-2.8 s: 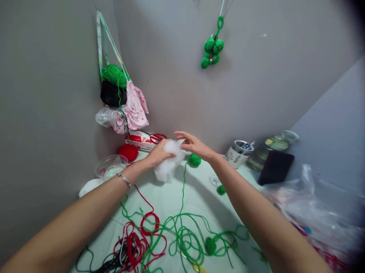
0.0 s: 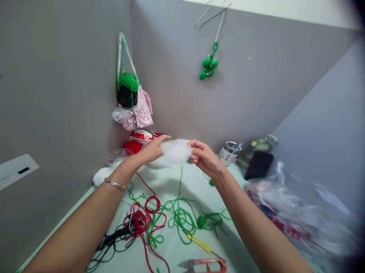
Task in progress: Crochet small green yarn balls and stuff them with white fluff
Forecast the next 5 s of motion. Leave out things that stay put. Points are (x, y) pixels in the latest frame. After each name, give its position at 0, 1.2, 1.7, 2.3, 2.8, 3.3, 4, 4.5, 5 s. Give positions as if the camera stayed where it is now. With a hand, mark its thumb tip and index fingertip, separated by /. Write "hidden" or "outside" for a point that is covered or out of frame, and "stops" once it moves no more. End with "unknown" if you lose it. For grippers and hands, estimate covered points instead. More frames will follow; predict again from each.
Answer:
large white fluff clump: (171, 152) (159, 162) stops
small white fluff tuft: hidden (205, 240) outside (210, 244) (177, 223) (187, 242) (185, 237) (189, 238) (183, 230)
small green crocheted ball: (201, 222) (201, 222) (201, 222) (201, 222) (201, 222) (198, 210) (196, 207) (196, 212) (197, 209)
left hand: (174, 142)/(176, 141) (202, 222)/(210, 218) (191, 213)/(192, 212) (219, 229)/(227, 232) (186, 202)/(189, 204) (207, 235)/(200, 225) (199, 222)/(199, 213) (204, 234)/(196, 229) (199, 223)/(196, 213)

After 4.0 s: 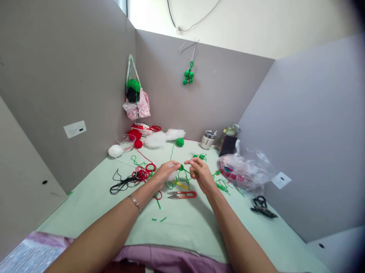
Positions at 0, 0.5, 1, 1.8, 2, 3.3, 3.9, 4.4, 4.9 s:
small white fluff tuft: (172, 175) (174, 173) (172, 175) (177, 168) (181, 165) (181, 174) (172, 173) (178, 175) (175, 180)
small green crocheted ball: (181, 167) (181, 168) (181, 168) (173, 174) (180, 169) (182, 167) (175, 168) stops
left hand: (181, 165)/(181, 164) (183, 170)/(179, 169) (181, 169)/(181, 167) (178, 158)/(181, 164) (181, 161)/(187, 165) unknown
right hand: (189, 161)/(188, 165) (183, 168)/(186, 177) (181, 170)/(184, 175) (177, 174)/(182, 180) (181, 170)/(187, 175) (184, 169)/(184, 175) (179, 174)/(179, 176) (185, 171)/(185, 173) (182, 174)/(183, 176)

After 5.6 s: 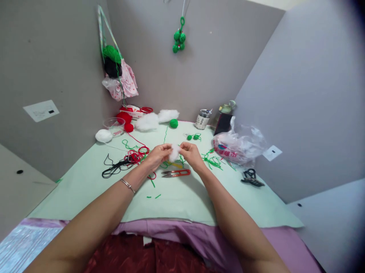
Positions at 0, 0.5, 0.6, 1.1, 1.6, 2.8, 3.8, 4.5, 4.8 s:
small white fluff tuft: (174, 152) (170, 155) (169, 155) (172, 157) (169, 158) (168, 156) (173, 154) stops
left hand: (174, 146)/(176, 147) (172, 145)/(171, 143) (170, 144)/(170, 143) (177, 148)/(172, 149) (172, 149)/(169, 147) (171, 147)/(166, 145) (177, 148)/(171, 148) stops

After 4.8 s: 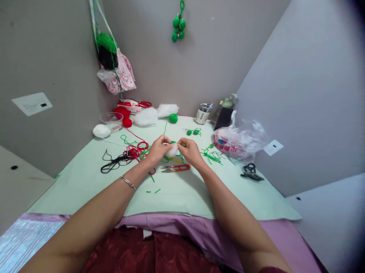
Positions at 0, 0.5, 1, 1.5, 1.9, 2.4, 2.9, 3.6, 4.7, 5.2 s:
left hand: (175, 146)/(169, 144) (175, 144)/(171, 142) (171, 140)/(168, 144) (175, 145)/(167, 143) (171, 142)/(165, 142) (172, 144)/(166, 144) (173, 141)/(169, 144) (171, 146)/(166, 142) (176, 143)/(170, 143) (167, 138)/(166, 141)

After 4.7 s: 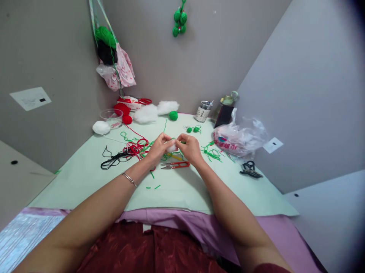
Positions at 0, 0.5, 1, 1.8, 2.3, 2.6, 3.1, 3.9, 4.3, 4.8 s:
small green crocheted ball: hidden (168, 140) (169, 139) (170, 141) (170, 141) (170, 141) (173, 140) (176, 139) (170, 141) (173, 141)
left hand: (176, 140)/(170, 140) (167, 135)/(166, 138) (171, 140)/(165, 140) (169, 136)/(169, 136) (177, 141)/(171, 141) (172, 143)/(165, 141) (176, 141)/(169, 142) (176, 142)/(172, 139) (172, 144)/(167, 140) (175, 142)/(168, 140)
right hand: (176, 141)/(177, 145) (170, 143)/(171, 148) (172, 143)/(173, 144) (172, 149)/(172, 149) (176, 141)/(178, 145) (171, 147)/(172, 148) (175, 142)/(177, 145) (178, 140)/(178, 144) (171, 144)/(171, 147) (174, 143)/(175, 146)

